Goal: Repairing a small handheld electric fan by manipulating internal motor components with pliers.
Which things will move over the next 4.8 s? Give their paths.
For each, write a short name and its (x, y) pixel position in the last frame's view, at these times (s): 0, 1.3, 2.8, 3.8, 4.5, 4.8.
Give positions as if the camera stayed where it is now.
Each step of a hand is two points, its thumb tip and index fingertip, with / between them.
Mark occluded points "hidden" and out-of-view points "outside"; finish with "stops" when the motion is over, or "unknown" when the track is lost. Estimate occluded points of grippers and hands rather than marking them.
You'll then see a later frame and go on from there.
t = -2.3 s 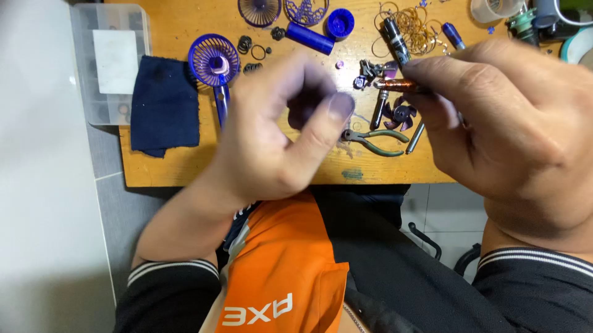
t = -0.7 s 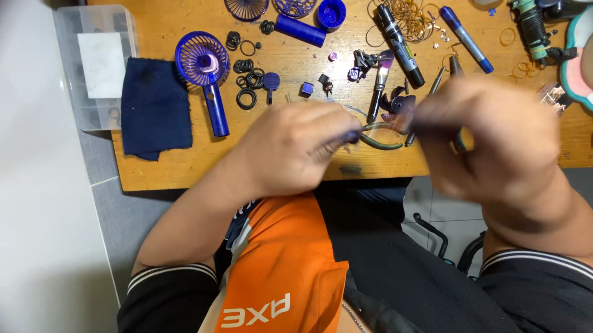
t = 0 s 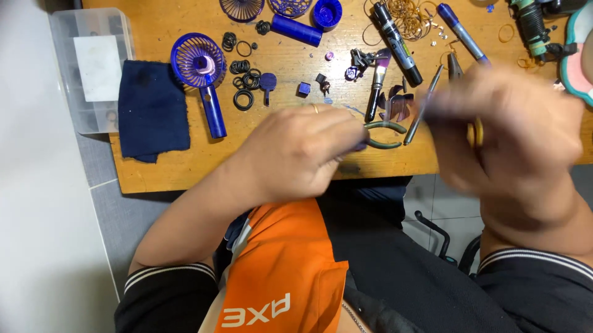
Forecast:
metal tool wound with copper wire: (412, 107) (407, 71) hidden (425, 106) hidden hidden
left hand: (329, 147)/(340, 148) (343, 145)/(347, 144) (330, 130)/(337, 134) (333, 141)/(342, 142) (327, 139)/(333, 138) (331, 144)/(330, 146)
right hand: (424, 92)/(423, 104) (421, 73)/(421, 64) (425, 125)/(405, 119) (452, 103)/(441, 112) (396, 160)/(379, 155) (413, 109)/(398, 106)

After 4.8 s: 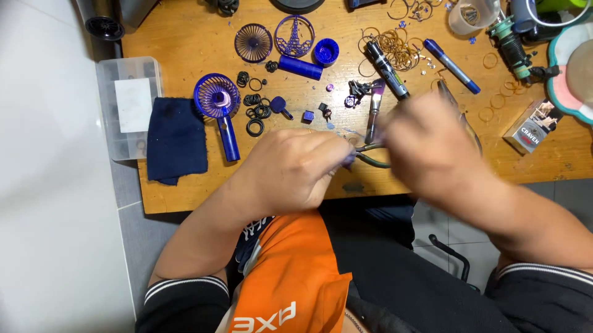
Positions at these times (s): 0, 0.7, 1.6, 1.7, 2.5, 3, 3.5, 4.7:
metal tool wound with copper wire: hidden (373, 118) (389, 129) (389, 125) (387, 104) (404, 123) (357, 191) (354, 199)
left hand: (328, 162)/(327, 164) (326, 158)/(335, 158) (330, 153)/(346, 148) (329, 151)/(342, 148) (328, 150)/(337, 152) (325, 153)/(349, 145) (313, 155)/(333, 146) (312, 155)/(337, 145)
right hand: (400, 131)/(387, 128) (389, 126)/(391, 116) (394, 137)/(394, 129) (400, 138)/(390, 141) (402, 108)/(403, 102) (423, 122)/(411, 124) (387, 189)/(380, 195) (375, 198)/(381, 196)

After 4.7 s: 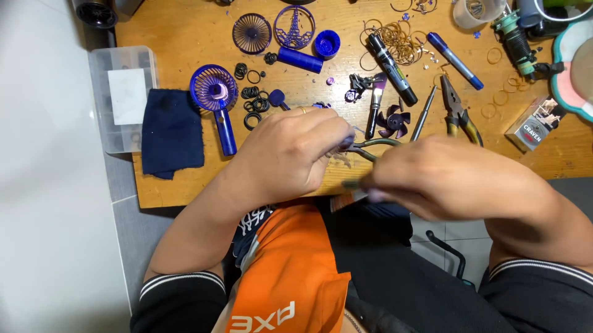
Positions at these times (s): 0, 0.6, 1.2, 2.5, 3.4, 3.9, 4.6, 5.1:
metal tool wound with copper wire: (354, 196) (366, 191) (407, 121) (403, 136) (387, 72) (373, 161) (376, 93) (366, 84)
left hand: (312, 151)/(338, 141) (313, 152)/(336, 143) (317, 153)/(343, 143) (313, 148)/(338, 140) (330, 134)/(334, 134) (326, 133)/(342, 130) (346, 113)/(335, 123) (349, 110)/(357, 115)
right hand: (376, 195)/(382, 193) (396, 192)/(378, 184) (438, 119)/(418, 121) (435, 134)/(419, 150) (408, 79)/(405, 73) (397, 163)/(388, 161) (395, 92)/(389, 90) (385, 88)/(378, 76)

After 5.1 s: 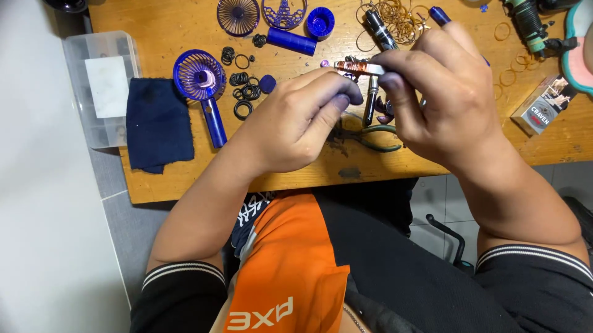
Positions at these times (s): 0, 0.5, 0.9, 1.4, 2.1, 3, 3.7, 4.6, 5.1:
metal tool wound with copper wire: (365, 68) (363, 82) (362, 84) (358, 79) (363, 67) (428, 90) (432, 40) (384, 168) (474, 138)
small blue motor housing: hidden hidden hidden (329, 82) (326, 87) (288, 106) hidden hidden (305, 99)
left hand: (346, 99)/(355, 104) (342, 95)/(353, 90) (323, 94)/(349, 68) (330, 104)/(318, 32) (328, 97)/(322, 88) (342, 97)/(356, 54) (382, 116)/(399, 110) (362, 128)/(384, 118) (304, 109)/(308, 85)
right hand: (386, 72)/(378, 59) (379, 91)/(376, 71) (370, 87)/(378, 75) (364, 83)/(361, 69) (374, 68)/(358, 59) (419, 78)/(420, 70) (462, 38)/(446, 39) (422, 156)/(407, 146) (458, 127)/(460, 116)

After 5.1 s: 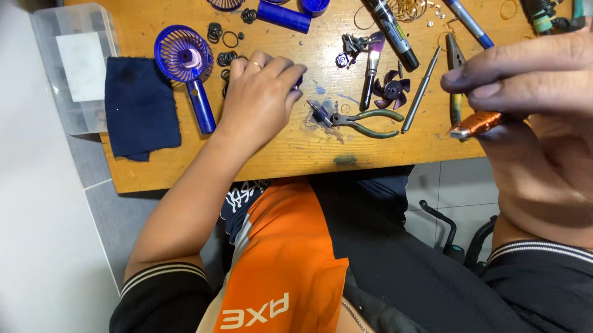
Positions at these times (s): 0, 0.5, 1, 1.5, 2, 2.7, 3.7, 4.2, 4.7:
metal tool wound with copper wire: (484, 122) (431, 119) (392, 125) (403, 88) (413, 51) hidden (413, 65) (354, 179) (406, 41)
small blue motor housing: (298, 81) (321, 32) stops
left hand: (298, 91)/(302, 66) (362, 109)/(387, 52) (328, 119)/(362, 111) (325, 116)/(353, 110) (329, 126)/(352, 122) (321, 114)/(344, 110) (314, 118)/(331, 114) (308, 118)/(336, 110) (325, 127)/(338, 124)
right hand: (466, 110)/(469, 97) (427, 108)/(436, 88) (434, 94)/(415, 96) (407, 121)/(391, 125) (445, 85)/(418, 92) (393, 147)/(383, 142) (402, 87)/(396, 80) (391, 163)/(374, 150) (425, 78)/(415, 74)

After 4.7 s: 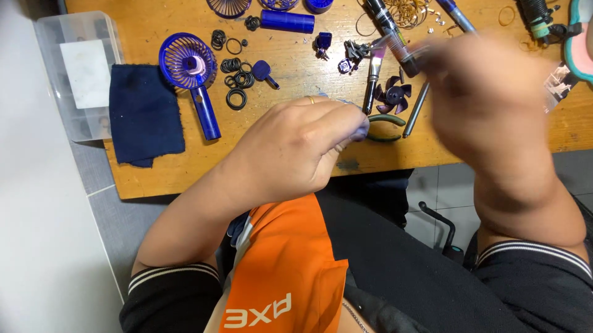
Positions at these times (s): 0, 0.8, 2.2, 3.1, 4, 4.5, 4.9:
metal tool wound with copper wire: (408, 54) (394, 53) hidden (411, 30) (508, 19) (470, 18) (415, 69)
left hand: (329, 136)/(342, 134) (322, 138)/(334, 139) (325, 155)/(338, 159) (329, 150)/(343, 158) (318, 131)/(339, 129) (324, 132)/(339, 128) (311, 127)/(328, 126)
right hand: (426, 88)/(416, 85) (425, 67)/(405, 65) (398, 116)/(382, 115) (443, 51)/(419, 40) (488, 51)/(470, 29) (461, 45)/(452, 52) (430, 100)/(402, 80)

